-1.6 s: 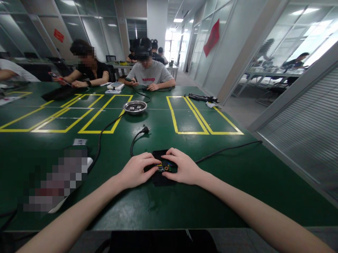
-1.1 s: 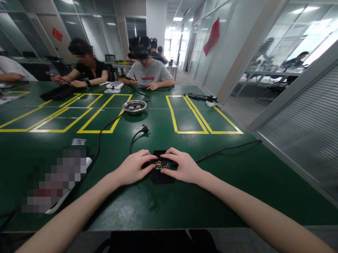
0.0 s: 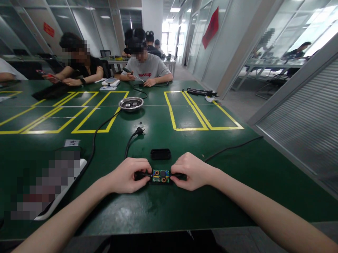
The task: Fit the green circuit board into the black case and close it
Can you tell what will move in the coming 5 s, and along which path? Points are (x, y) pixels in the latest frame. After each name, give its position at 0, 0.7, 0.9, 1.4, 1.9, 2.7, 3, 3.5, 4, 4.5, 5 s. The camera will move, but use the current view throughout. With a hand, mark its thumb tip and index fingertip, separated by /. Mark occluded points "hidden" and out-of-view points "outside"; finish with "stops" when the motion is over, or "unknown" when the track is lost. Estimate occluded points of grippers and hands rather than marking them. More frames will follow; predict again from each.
green circuit board with black power cord: (161, 176) (161, 168) (162, 168) (162, 166) (162, 166) (162, 168) (161, 171) hidden hidden hidden hidden
black case base: (161, 183) (161, 174) (162, 173) (162, 172) (162, 172) (162, 172) (162, 172) (162, 171) (163, 172) (162, 173) (159, 168)
black case lid: (161, 154) (161, 154) (161, 154) (161, 154) (161, 153) (161, 156) (161, 163) (161, 165) (162, 168) (161, 169) (158, 164)
left hand: (148, 177)/(149, 179) (150, 168)/(151, 171) (150, 169)/(150, 173) (149, 168)/(152, 169) (150, 161)/(155, 152) (154, 174)/(156, 153) (154, 174)/(156, 163) (154, 174)/(156, 165) (158, 172)/(157, 167) (160, 174)/(160, 171) (162, 170)/(161, 161)
right hand: (171, 177)/(179, 180) (169, 162)/(175, 167) (168, 160)/(174, 165) (169, 156)/(173, 160) (168, 155)/(167, 152) (168, 157)/(164, 153) (166, 169)/(166, 164) (166, 173)/(164, 165) (163, 176)/(161, 167) (161, 175)/(163, 170) (164, 169)/(159, 165)

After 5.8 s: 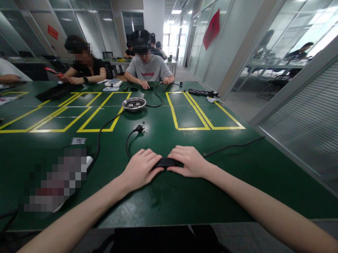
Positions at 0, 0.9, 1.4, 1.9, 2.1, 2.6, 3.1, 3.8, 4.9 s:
black case base: (166, 165) (166, 165) (166, 168) (162, 165) (164, 165) (187, 131) (220, 123) (222, 125) hidden
black case lid: (166, 162) (166, 161) (166, 163) (162, 161) (164, 159) (188, 127) (221, 120) (226, 121) hidden
left hand: (163, 167)/(162, 160) (161, 164)/(162, 160) (164, 168)/(163, 161) (163, 166)/(162, 160) (161, 164)/(162, 161) (161, 167)/(168, 156) (164, 175)/(168, 168) (165, 175)/(168, 168) (166, 175)/(169, 169)
right hand: (165, 169)/(167, 162) (166, 167)/(165, 158) (166, 170)/(167, 162) (166, 166)/(166, 164) (165, 173)/(156, 161) (186, 133)/(183, 120) (217, 123)/(222, 116) (224, 121)/(226, 121) unknown

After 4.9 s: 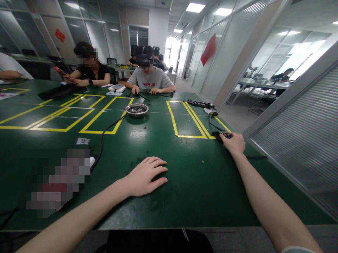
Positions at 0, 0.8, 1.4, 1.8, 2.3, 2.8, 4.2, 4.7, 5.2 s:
green circuit board with black power cord: hidden (168, 171) (166, 166) (165, 164) (165, 165) (165, 165) (166, 171) stops
black case lid: hidden (170, 160) (173, 153) stops
left hand: (167, 180)/(169, 173) (164, 173)/(167, 167) (160, 167)/(160, 165) (159, 164)/(158, 163) (157, 165)/(158, 166) (156, 163)/(159, 164) (155, 170)/(159, 169) (156, 168)/(159, 170) (155, 168)/(156, 173)

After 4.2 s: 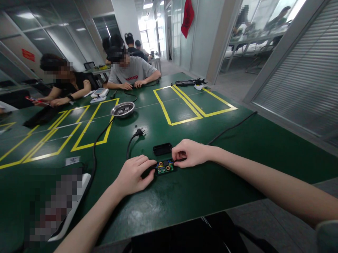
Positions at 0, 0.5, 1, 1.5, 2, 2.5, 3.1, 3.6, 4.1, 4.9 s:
black case base: (165, 171) (165, 170) (165, 169) (166, 169) (166, 169) (166, 169) (164, 168) (160, 165) (160, 165) (161, 162)
black case lid: (163, 149) (163, 149) (163, 149) (161, 150) (163, 153) (162, 154) (162, 162) (158, 161) (158, 161) (160, 159)
left hand: (153, 169)/(157, 166) (154, 166)/(158, 166) (153, 167)/(155, 171) (154, 162)/(156, 159) (154, 164)/(155, 149) (154, 164)/(159, 152) (158, 172)/(160, 163) (160, 166)/(162, 154) (160, 164)/(161, 151) (159, 165)/(155, 163)
right hand: (176, 165)/(178, 164) (174, 162)/(180, 164) (173, 162)/(179, 162) (167, 148)/(165, 142) (169, 155)/(170, 150) (169, 158)/(171, 152) (170, 170)/(171, 161) (164, 166)/(161, 157) (164, 167)/(161, 158) (162, 167)/(158, 156)

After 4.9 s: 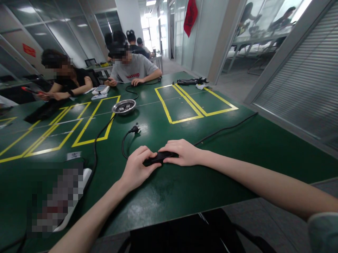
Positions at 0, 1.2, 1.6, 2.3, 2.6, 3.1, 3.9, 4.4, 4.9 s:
black case base: (161, 160) (165, 158) (165, 162) (160, 161) (165, 163) (176, 123) (198, 115) (208, 112) (210, 115)
black case lid: (161, 155) (164, 155) (164, 157) (160, 157) (164, 158) (176, 119) (197, 112) (208, 108) (214, 106)
left hand: (160, 162)/(155, 160) (157, 160)/(164, 146) (161, 162)/(163, 150) (161, 161)/(160, 154) (161, 162)/(160, 154) (153, 158)/(157, 148) (157, 164)/(161, 161) stops
right hand: (163, 164)/(158, 153) (163, 152)/(160, 153) (164, 155)/(163, 156) (164, 163)/(163, 155) (166, 169)/(165, 157) (180, 118)/(185, 122) (197, 117)/(200, 115) (206, 112)/(207, 111) (215, 105)/(216, 103)

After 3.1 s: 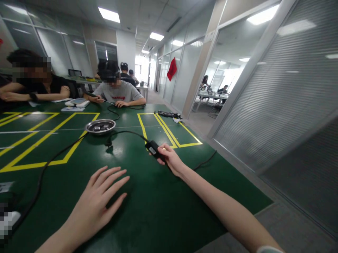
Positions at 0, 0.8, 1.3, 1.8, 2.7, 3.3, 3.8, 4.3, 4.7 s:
green circuit board with black power cord: hidden hidden hidden (184, 142) (169, 149) (137, 198) (135, 192) (134, 187) (133, 187)
black case base: (154, 151) (175, 145) (182, 143) (184, 146) (165, 154) (136, 202) stops
black case lid: (155, 148) (174, 142) (182, 140) (187, 139) (165, 146) (131, 174) stops
left hand: (124, 191)/(132, 178) (127, 199)/(132, 195) (127, 200)/(132, 196) (127, 200)/(132, 196) (127, 199)/(133, 196) (127, 198)/(128, 199) (126, 191)/(129, 189) (125, 186)/(128, 184) (124, 188)/(124, 189)
right hand: (158, 147)/(163, 151) (173, 146)/(176, 145) (181, 143)/(182, 142) (188, 138)/(189, 136) (166, 153)/(165, 146) (141, 209)/(133, 192) (139, 203)/(136, 187) (136, 193)/(135, 180) (147, 185)/(147, 185)

